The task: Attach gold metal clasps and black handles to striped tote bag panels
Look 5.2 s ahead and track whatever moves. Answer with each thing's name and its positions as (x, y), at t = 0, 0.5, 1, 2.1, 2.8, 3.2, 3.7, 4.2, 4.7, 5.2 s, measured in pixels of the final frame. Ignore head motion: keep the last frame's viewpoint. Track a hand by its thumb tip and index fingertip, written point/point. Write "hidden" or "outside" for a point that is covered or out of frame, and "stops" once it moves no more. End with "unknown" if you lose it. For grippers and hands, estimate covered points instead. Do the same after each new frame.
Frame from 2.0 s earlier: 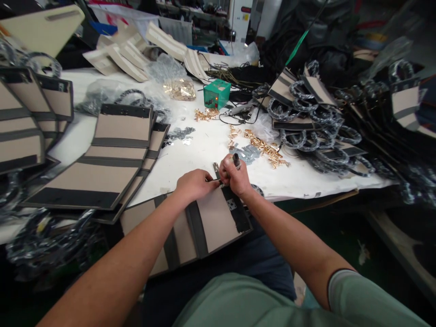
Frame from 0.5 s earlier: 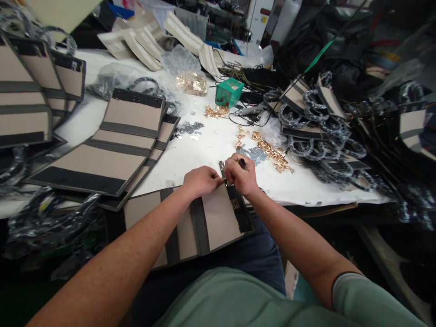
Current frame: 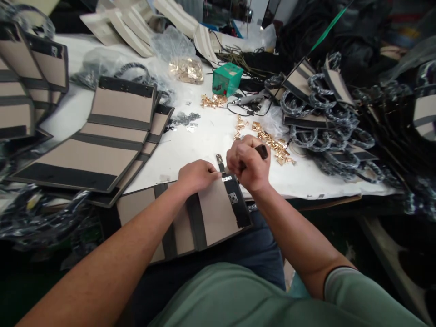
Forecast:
dark-handled hand tool: (253, 158) (249, 160) (246, 161) (248, 162) (255, 179) (258, 180) (255, 184) (258, 181) (253, 183) (240, 184)
left hand: (220, 175)/(214, 181) (222, 178)/(217, 172) (235, 240)/(239, 206) (232, 236)/(239, 207) (231, 235)/(239, 206) (232, 232)/(239, 205) (232, 231)/(238, 203) (232, 235)/(238, 204) (230, 233)/(239, 204) (231, 233)/(235, 208)

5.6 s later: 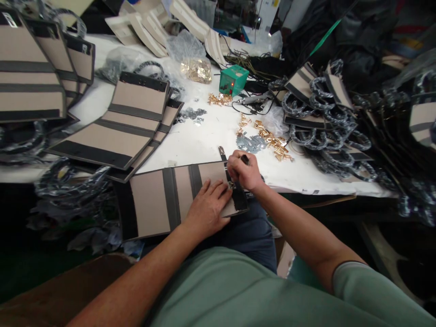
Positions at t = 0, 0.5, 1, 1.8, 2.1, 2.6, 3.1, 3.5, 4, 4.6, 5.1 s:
striped bag panel with black handles: (183, 196) (183, 193) (184, 196) (354, 272) (342, 253) (251, 201) (249, 201) (248, 199) (250, 196) stops
dark-handled hand tool: (240, 165) (254, 168) (253, 230) hidden (347, 192) (203, 169) (203, 163) (229, 159) (234, 169) (229, 171) (220, 168)
right hand: (229, 159)/(236, 170) (232, 161)/(236, 172) (249, 201)/(247, 208) unknown

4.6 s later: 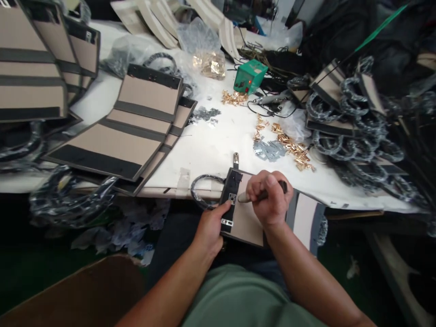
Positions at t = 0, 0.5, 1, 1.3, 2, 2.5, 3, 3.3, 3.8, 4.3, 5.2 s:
striped bag panel with black handles: (275, 213) (275, 213) (274, 216) (274, 219) (278, 219) (260, 227) (257, 224) (264, 229) (267, 228) (266, 239) (267, 235)
dark-handled hand tool: (261, 193) (250, 187) (240, 184) (243, 187) (251, 183) (248, 171) (249, 170) (250, 170) (246, 169) (243, 168) (238, 167)
left hand: (233, 201)/(233, 201) (234, 201)/(233, 197) (235, 203)/(232, 199) (235, 203)/(232, 199) (236, 205)/(236, 202) (237, 189)/(236, 194) (237, 189)/(234, 193) (236, 188)/(234, 190) stops
right hand: (263, 176)/(261, 192) (247, 171)/(250, 186) (222, 177)/(232, 189) (227, 175)/(236, 188) (237, 174)/(241, 186) (234, 162)/(241, 172) unknown

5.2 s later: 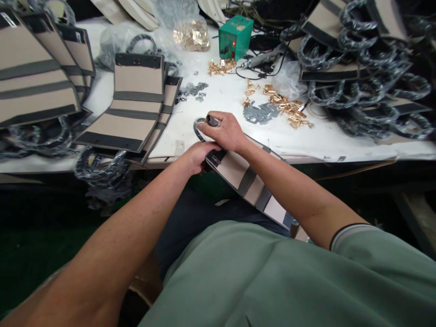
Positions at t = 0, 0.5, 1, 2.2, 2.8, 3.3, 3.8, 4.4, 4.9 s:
striped bag panel with black handles: (252, 184) (253, 188) (254, 192) (255, 168) (263, 177) (264, 177) (260, 176) (252, 161) (248, 159)
dark-handled hand tool: (213, 124) (218, 122) (218, 125) (248, 130) (270, 141) (252, 137) (227, 124) (229, 130) (233, 130)
left hand: (221, 148)/(219, 150) (221, 150)/(219, 153) (222, 151)/(220, 154) (219, 157)/(222, 157) (227, 171)/(224, 162) (230, 168)/(232, 164) (228, 167)/(229, 163) (224, 176)/(228, 171) (205, 180)/(197, 174)
right hand: (198, 123)/(212, 130) (202, 122)/(214, 129) (203, 125)/(214, 134) (248, 107)/(250, 126) (274, 119)/(271, 137) (244, 110)/(249, 119) (221, 132)/(231, 133) (227, 138)/(225, 139) (229, 134)/(227, 132)

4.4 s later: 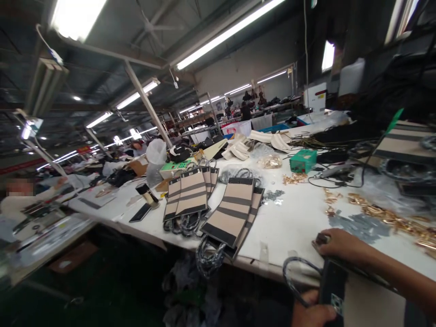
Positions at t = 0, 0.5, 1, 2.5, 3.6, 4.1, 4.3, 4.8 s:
striped bag panel with black handles: (381, 304) (370, 296) outside outside (337, 278) (334, 271) (334, 270) outside
dark-handled hand tool: (323, 240) (327, 238) (347, 239) (349, 269) hidden hidden hidden (350, 287)
left hand: (333, 314)/(336, 305) (305, 308)/(292, 291) (342, 301)/(343, 276) (328, 281)/(329, 258) (342, 302)/(331, 266) (345, 298)/(330, 266) (339, 293)/(328, 260) (328, 276)/(332, 254)
right hand: (322, 249)/(320, 248) (322, 243)/(319, 239) (343, 248)/(345, 247) (342, 265)/(343, 268) unknown

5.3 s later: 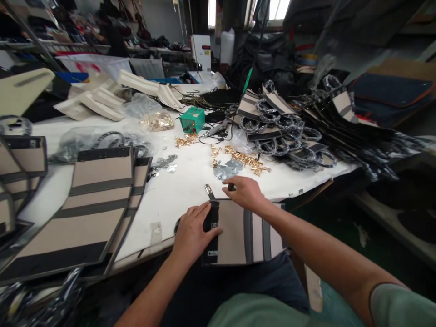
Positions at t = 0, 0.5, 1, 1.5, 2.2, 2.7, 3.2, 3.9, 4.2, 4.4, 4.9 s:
dark-handled hand tool: (232, 187) (221, 172) (219, 193) (219, 198) (220, 202) (224, 201) (227, 209) (228, 209) (228, 210) (226, 209) (224, 209)
left hand: (216, 229)/(212, 206) (216, 228)/(212, 206) (211, 220)/(211, 206) (211, 220)/(210, 205) (212, 217)/(209, 206) (214, 209)/(211, 201) stops
right hand: (223, 190)/(221, 185) (220, 177)/(219, 176) (216, 204)/(213, 202) (216, 207)/(213, 206) (216, 208)/(217, 206) (221, 208)/(217, 208) (222, 211)/(220, 208) (221, 211)/(220, 209) (221, 213)/(221, 209) (218, 211)/(218, 205) (217, 211)/(216, 209)

